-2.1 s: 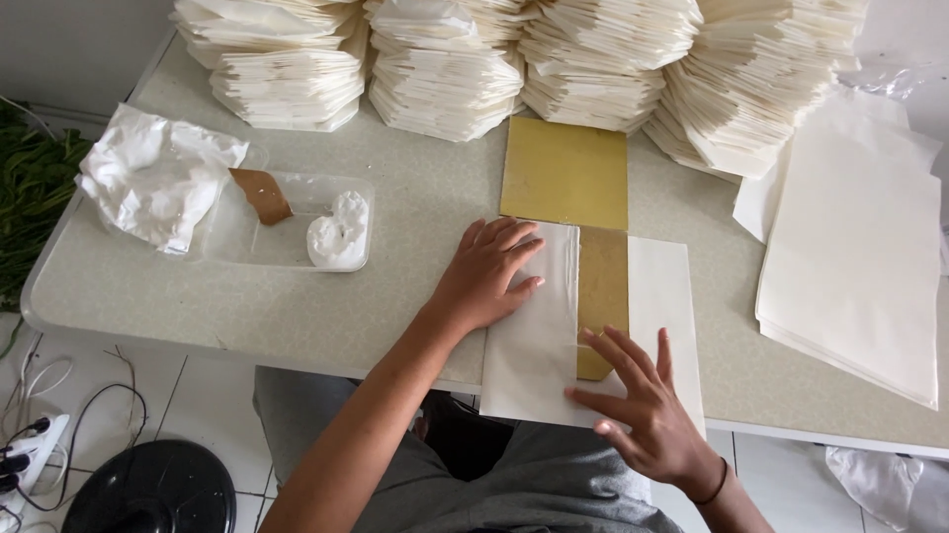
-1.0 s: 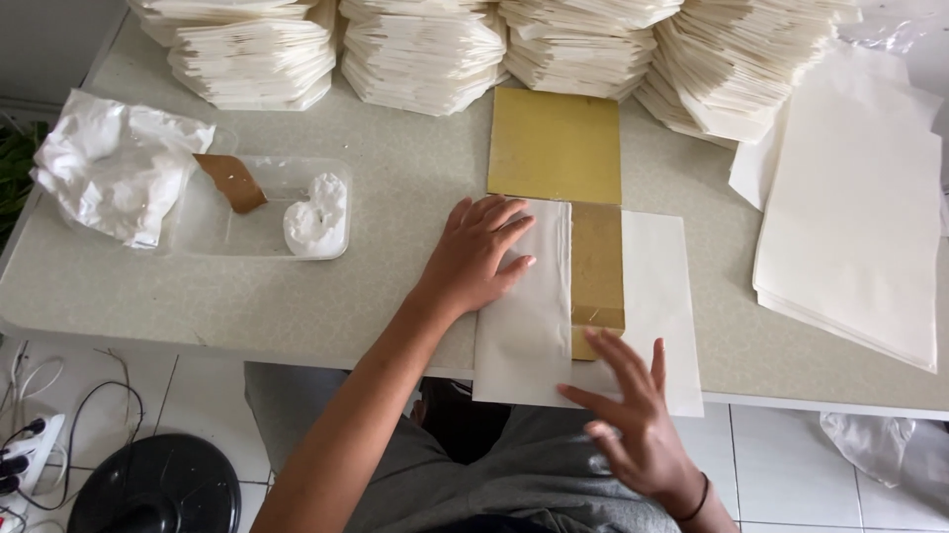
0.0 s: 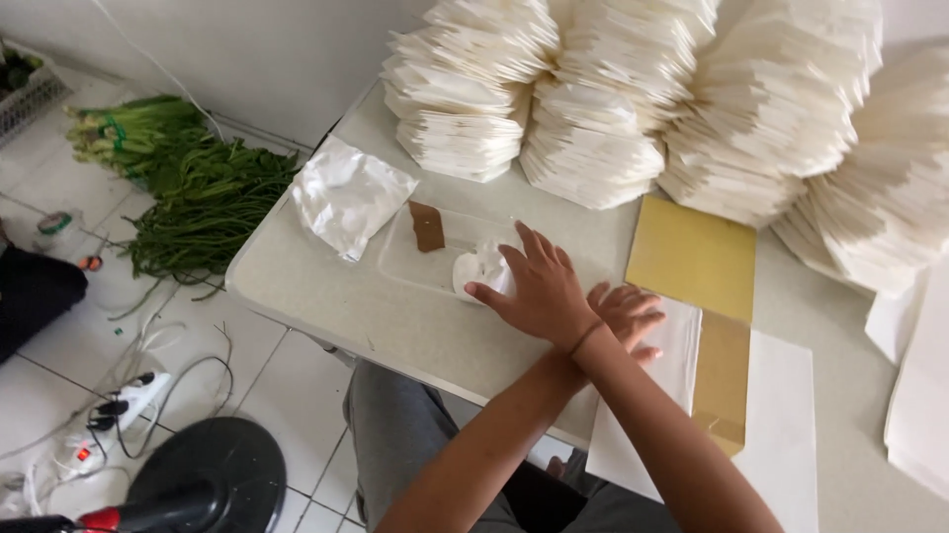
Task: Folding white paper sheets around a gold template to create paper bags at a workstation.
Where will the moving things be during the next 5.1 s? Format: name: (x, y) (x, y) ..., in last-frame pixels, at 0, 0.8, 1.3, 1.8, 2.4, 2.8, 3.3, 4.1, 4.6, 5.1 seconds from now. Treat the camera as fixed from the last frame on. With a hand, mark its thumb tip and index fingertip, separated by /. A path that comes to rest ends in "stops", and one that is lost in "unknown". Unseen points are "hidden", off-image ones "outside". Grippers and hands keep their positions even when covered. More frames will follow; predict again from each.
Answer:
white paper sheet (bag blank): (709, 417) (711, 409) (711, 409) (687, 403) (707, 399) (709, 398) (708, 397) (709, 397) (701, 398) (703, 404)
left hand: (655, 352)/(661, 318) (658, 351)/(665, 317) (656, 351)/(662, 317) (638, 341)/(648, 311) (653, 351)/(655, 308) stops
right hand: (465, 290)/(499, 250) (461, 297)/(492, 265) (477, 289)/(489, 270) (760, 355)/(664, 349) (697, 501)/(676, 450) (704, 486)/(681, 424) outside/(668, 493) outside/(675, 478) outside/(696, 505) (877, 529)/(851, 474)

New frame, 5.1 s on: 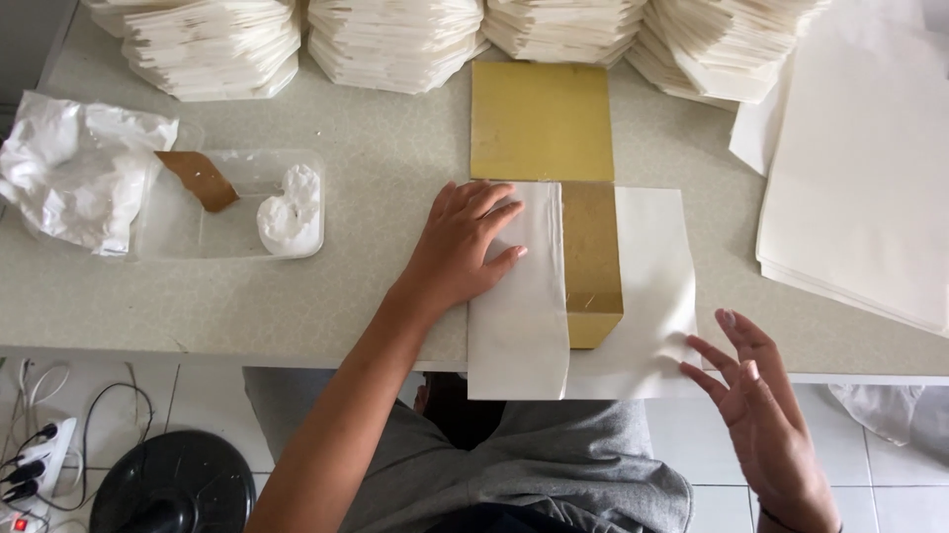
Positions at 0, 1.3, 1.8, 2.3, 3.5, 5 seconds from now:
white paper sheet (bag blank): (581, 292) (592, 300) (541, 302) (539, 303) (538, 301) (547, 306)
left hand: (520, 249)/(518, 208) (512, 251)/(519, 220) (515, 252)/(517, 210) (520, 253)/(518, 208) (511, 245)/(511, 200) (539, 420)/(547, 352)
right hand: (748, 368)/(727, 315) (687, 215)/(645, 186) (554, 252)/(589, 187) (526, 268)/(548, 199) (530, 288)/(530, 212) (568, 425)/(620, 330)

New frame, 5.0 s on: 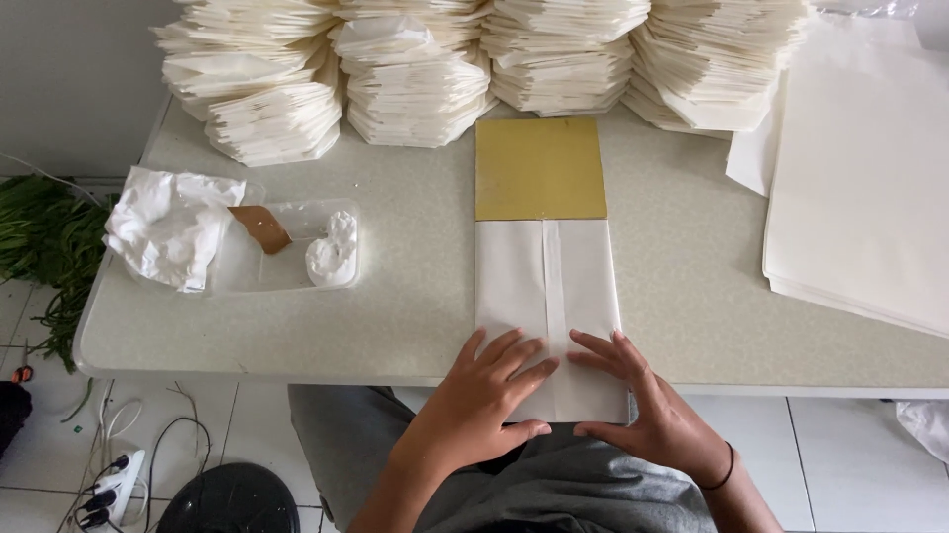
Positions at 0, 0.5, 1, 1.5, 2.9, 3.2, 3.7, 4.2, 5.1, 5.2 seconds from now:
left hand: (549, 428)/(554, 363) (546, 412)/(555, 385) (551, 394)/(559, 386) (533, 389)/(548, 372) (514, 364)/(527, 385) (523, 365)/(535, 379) (530, 346)/(534, 342) (528, 365)/(532, 309) (538, 297)/(542, 272) (535, 286)/(546, 287)
right hand: (576, 431)/(612, 336) (572, 429)/(601, 360) (579, 407)/(605, 407) (560, 414)/(591, 450) (610, 379)/(569, 308) (587, 367)/(589, 289) (536, 414)/(560, 401) (500, 415)/(524, 367) (479, 394)/(516, 312) (488, 398)/(535, 311)

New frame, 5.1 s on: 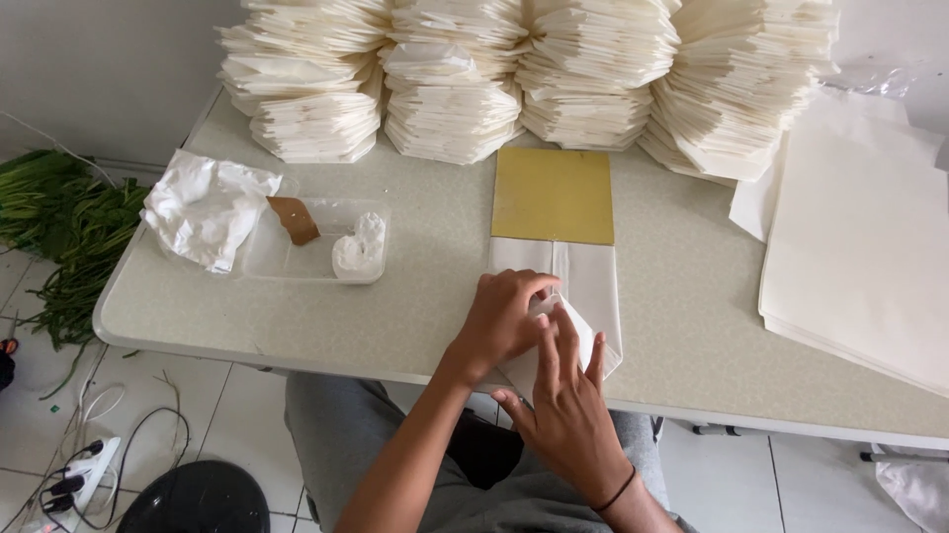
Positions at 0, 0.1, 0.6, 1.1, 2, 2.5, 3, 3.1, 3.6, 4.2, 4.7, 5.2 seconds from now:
left hand: (555, 310)/(559, 289) (553, 300)/(562, 303) (556, 291)/(558, 302) (554, 290)/(560, 299) (531, 337)/(541, 300) (536, 335)/(547, 301) (543, 337)/(554, 302) (544, 337)/(556, 303) (541, 335)/(550, 303) (540, 311)/(548, 292) (550, 294)/(543, 294) (547, 291)/(539, 289)
right hand: (494, 395)/(538, 319) (505, 399)/(556, 320) (543, 425)/(581, 353) (558, 410)/(583, 329) (553, 368)/(574, 289) (559, 353)/(580, 271) (558, 353)/(581, 275) (554, 358)/(573, 278) (557, 361)/(575, 282) (561, 353)/(585, 275) (564, 345)/(589, 272) (562, 343)/(589, 271)

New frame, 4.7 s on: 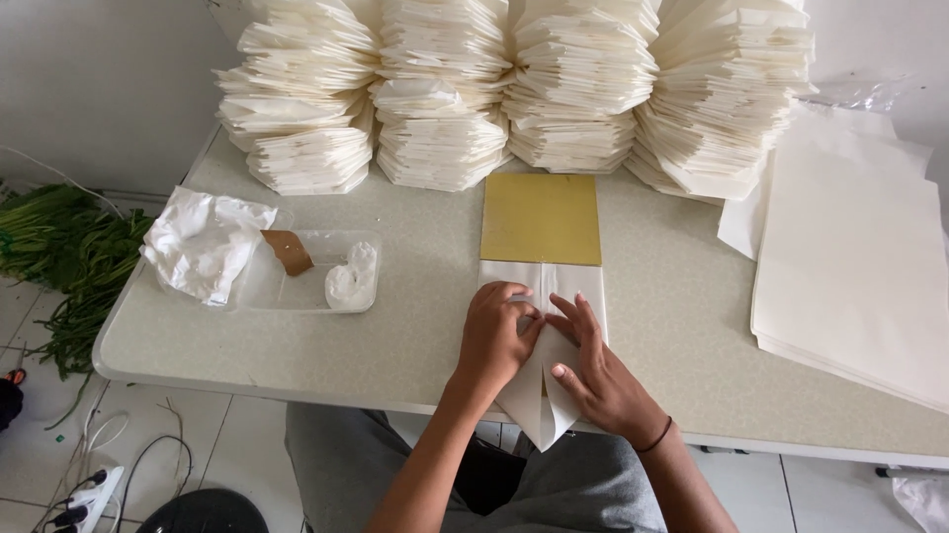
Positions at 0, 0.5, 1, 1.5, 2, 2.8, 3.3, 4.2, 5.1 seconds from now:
left hand: (541, 316)/(535, 315) (539, 313)/(531, 310) (545, 311)/(534, 313) (538, 305)/(532, 315) (522, 328)/(531, 327) (524, 345)/(540, 327) (521, 370)/(519, 326) (534, 356)/(526, 318) (534, 350)/(534, 307)
right hand: (553, 368)/(576, 294) (551, 366)/(576, 293) (551, 367)/(576, 294) (549, 375)/(575, 300) (535, 392)/(537, 306) (535, 392)/(536, 307) (535, 387)/(537, 304) (555, 371)/(566, 290) (601, 462)/(613, 371)

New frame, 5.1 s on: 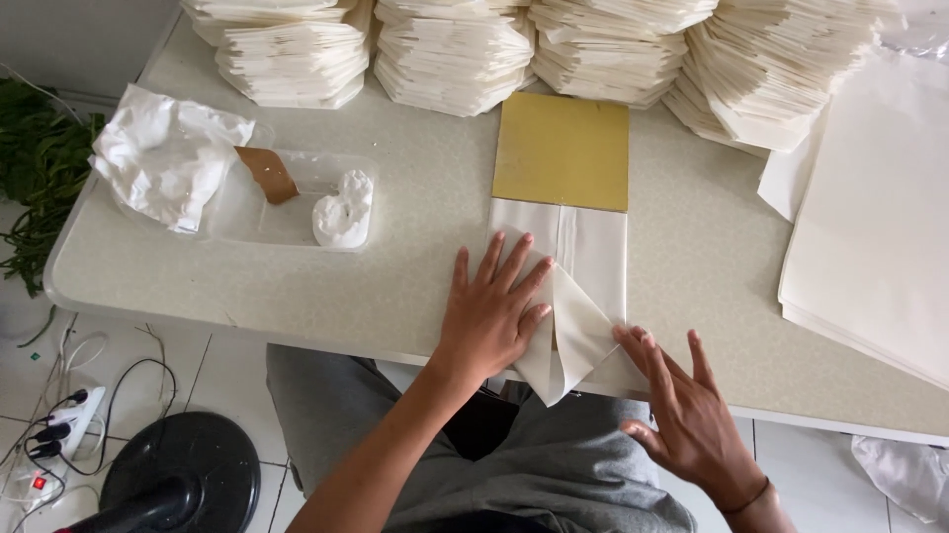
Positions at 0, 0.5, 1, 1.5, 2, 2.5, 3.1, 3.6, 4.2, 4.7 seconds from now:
white paper sheet (bag blank): (556, 295) (555, 297) (556, 296) (559, 295) (557, 292) (557, 300) (555, 305) (556, 308) (556, 310) (559, 326)
left hand: (547, 306)/(550, 259) (542, 302)/(547, 258) (545, 303)/(548, 258) (529, 280)/(550, 254) (528, 282)/(546, 254) (528, 293)/(524, 277) (527, 304)/(532, 290) (524, 325)/(534, 329) (522, 341)/(525, 326) (530, 343)/(526, 336)
right hand: (614, 432)/(640, 340) (534, 483)/(564, 395) (558, 436)/(581, 399) (488, 405)/(497, 343) (524, 461)/(534, 396) (594, 396)/(640, 349) (574, 311)/(593, 246) (584, 332)/(572, 273) (555, 380)/(561, 322) (551, 380)/(581, 304)

